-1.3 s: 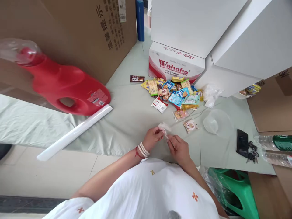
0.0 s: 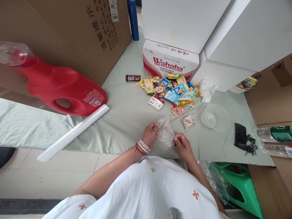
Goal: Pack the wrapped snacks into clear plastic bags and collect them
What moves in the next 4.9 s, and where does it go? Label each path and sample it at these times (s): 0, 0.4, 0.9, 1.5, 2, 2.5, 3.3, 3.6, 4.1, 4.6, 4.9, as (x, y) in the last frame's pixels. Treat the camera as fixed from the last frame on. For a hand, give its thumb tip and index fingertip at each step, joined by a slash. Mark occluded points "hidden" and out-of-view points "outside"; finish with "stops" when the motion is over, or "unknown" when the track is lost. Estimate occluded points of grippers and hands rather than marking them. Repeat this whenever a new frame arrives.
clear plastic wrap sheet: (164, 134) (170, 134) (164, 137) (163, 133) (164, 134) (158, 136) (160, 128) (159, 129) (160, 127) (158, 127) (155, 128)
yellow wrapped snack cake: (186, 103) (186, 103) (186, 103) (186, 103) (186, 99) (157, 130) (156, 129) (156, 129) (156, 129) (156, 129) (154, 128)
left hand: (160, 125)/(159, 129) (160, 124)/(167, 127) (141, 121)/(143, 120) (151, 138)/(152, 125) (153, 138)/(155, 126) (142, 145)/(147, 134) (153, 141)/(152, 128) (139, 130)/(143, 127) (145, 119)/(140, 110) (146, 121)/(148, 114) (137, 121)/(139, 123)
right hand: (175, 137)/(175, 141) (169, 131)/(169, 131) (185, 130)/(185, 131) (195, 123)/(193, 123) (186, 106)/(186, 99) (160, 144)/(158, 130) (171, 131)/(170, 134) (174, 132)/(172, 134) (173, 121)/(173, 120) (162, 122)/(158, 122) (160, 139)/(151, 136)

